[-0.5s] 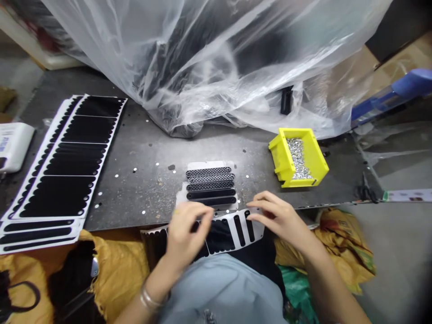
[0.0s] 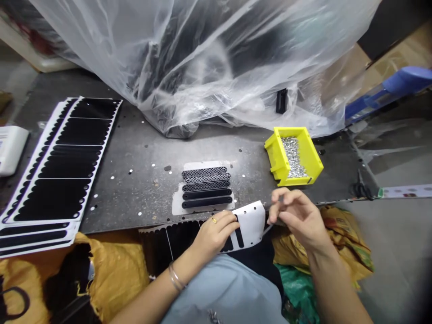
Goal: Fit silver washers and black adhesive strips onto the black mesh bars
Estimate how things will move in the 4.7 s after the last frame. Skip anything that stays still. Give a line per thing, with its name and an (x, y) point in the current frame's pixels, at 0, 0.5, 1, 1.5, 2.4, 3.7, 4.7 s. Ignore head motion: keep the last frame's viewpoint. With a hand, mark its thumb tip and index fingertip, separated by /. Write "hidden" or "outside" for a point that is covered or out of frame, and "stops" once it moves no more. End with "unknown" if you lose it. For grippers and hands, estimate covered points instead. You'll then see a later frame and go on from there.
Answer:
white backing sheet of black adhesive strips: (203, 234) (197, 237) (197, 237) (210, 236) (196, 234) (222, 239) (198, 246)
black adhesive strip: (269, 228) (190, 189) (201, 186) stops
black adhesive strip: (240, 236) (240, 236) (240, 236) (238, 233) (193, 184) (199, 178) (199, 178)
black adhesive strip: hidden hidden hidden hidden hidden (232, 236) (198, 175)
left hand: (231, 230)/(243, 229) (178, 189)/(184, 189) (183, 188)/(182, 195) (205, 219)/(209, 217) (181, 181)/(183, 185) (226, 237)/(228, 228) (199, 207)/(204, 212)
right hand: (269, 211)/(265, 204) (191, 192)/(188, 194) (219, 182)/(217, 185) (239, 220)/(232, 216) (190, 183)/(190, 186) (268, 224)/(266, 225) (202, 180)/(193, 175)

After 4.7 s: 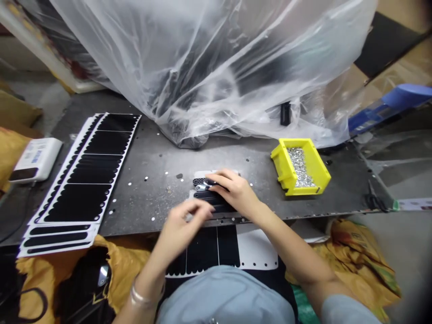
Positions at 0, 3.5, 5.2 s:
large translucent plastic bag: (223, 67) outside (192, 14)
left hand: (212, 212)/(216, 217) (154, 123)/(153, 122) (203, 215)/(200, 193)
right hand: (214, 186)/(205, 182) (215, 116)/(220, 88) (232, 226)/(210, 235)

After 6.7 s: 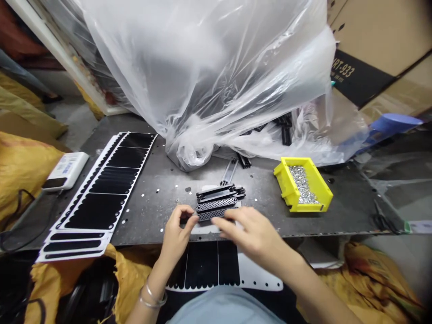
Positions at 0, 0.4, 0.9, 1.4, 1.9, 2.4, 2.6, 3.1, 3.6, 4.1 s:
second batch of black mesh bars: (217, 205) (214, 206) (216, 208) (217, 211) (216, 213) (220, 211) (220, 213) (222, 212) (228, 209) (228, 207)
pinch of silver washers: hidden hidden hidden hidden hidden hidden hidden hidden (300, 184) (265, 184)
left hand: (196, 214)/(194, 214) (210, 229)/(189, 195) (217, 228)/(187, 191) (216, 235)/(188, 188) (211, 231)/(208, 203) (215, 233)/(200, 189) (212, 230)/(202, 191) (215, 229)/(212, 195) (226, 226)/(223, 188) (224, 225)/(220, 188)
right hand: (223, 232)/(212, 220) (236, 228)/(221, 221) (229, 191)/(220, 189) (234, 197)/(224, 193) (238, 193)/(230, 188) (230, 194)/(222, 193) (241, 197)/(238, 198) (239, 203)/(235, 205) (300, 194)/(295, 188) (265, 189)/(257, 187)

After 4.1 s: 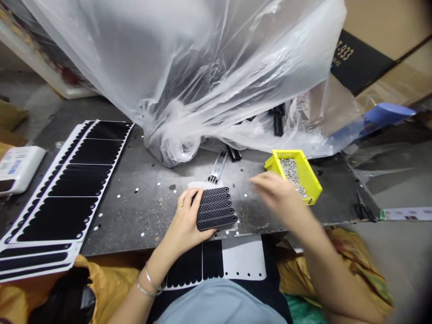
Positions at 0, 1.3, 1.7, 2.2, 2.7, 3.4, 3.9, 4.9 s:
pinch of silver washers: (254, 182) (208, 208) stops
left hand: (212, 225)/(206, 188) (186, 201)/(192, 197) (187, 209)/(193, 196) (187, 207)/(194, 197) (191, 208)/(201, 195) (185, 210)/(194, 206) (184, 215)/(191, 206) (184, 213)/(189, 207)
right hand: (254, 186)/(245, 184) (230, 197)/(226, 193) (220, 197)/(218, 197) (218, 206)/(216, 205) (232, 204)/(225, 198) (219, 211)/(218, 209) (231, 204)/(231, 204) (214, 212)/(211, 209)

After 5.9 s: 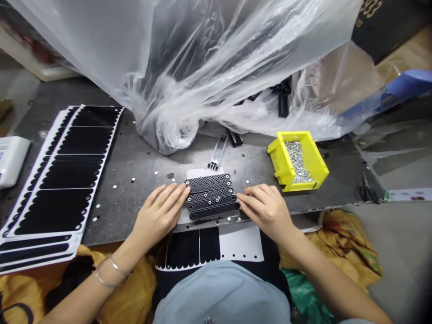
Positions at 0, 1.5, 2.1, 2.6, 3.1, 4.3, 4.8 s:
left hand: (180, 205)/(194, 192) (182, 212)/(197, 198) (203, 208)/(203, 207) (189, 214)/(196, 210) (198, 217)/(197, 210) (191, 224)/(196, 222) (200, 250)/(211, 248)
right hand: (241, 200)/(238, 198) (233, 212)/(229, 202) (239, 208)/(236, 205) (245, 215)/(236, 209) (241, 211)/(237, 208) (229, 215)/(241, 217) (236, 213)/(240, 211)

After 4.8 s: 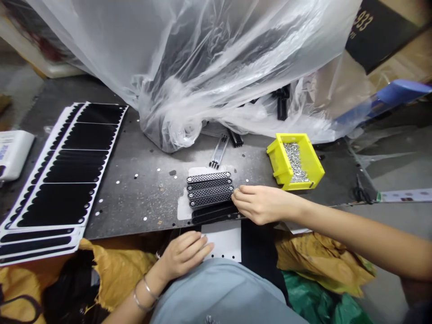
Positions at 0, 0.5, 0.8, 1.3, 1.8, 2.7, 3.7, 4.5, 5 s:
white backing sheet of black adhesive strips: (203, 245) (206, 250) (218, 250) (211, 241) (222, 247) (215, 243) (215, 243) (227, 247) (217, 234)
black adhesive strip: hidden hidden hidden hidden hidden hidden hidden (253, 244) (244, 234)
left hand: (200, 244)/(211, 242) (226, 223)/(225, 211) (241, 226)/(244, 227) (256, 230)/(255, 225) (225, 241)/(239, 235) (202, 213)/(206, 209) (195, 224)/(190, 210) (192, 259)/(189, 233) (242, 220)/(245, 224)
right hand: (236, 208)/(240, 206) (240, 209)/(239, 207) (240, 219)/(234, 209) (237, 255)/(239, 260) (230, 262)/(232, 270) (244, 205)/(238, 201) (207, 225)/(196, 219) (267, 238)/(255, 230) (258, 233)/(254, 226)

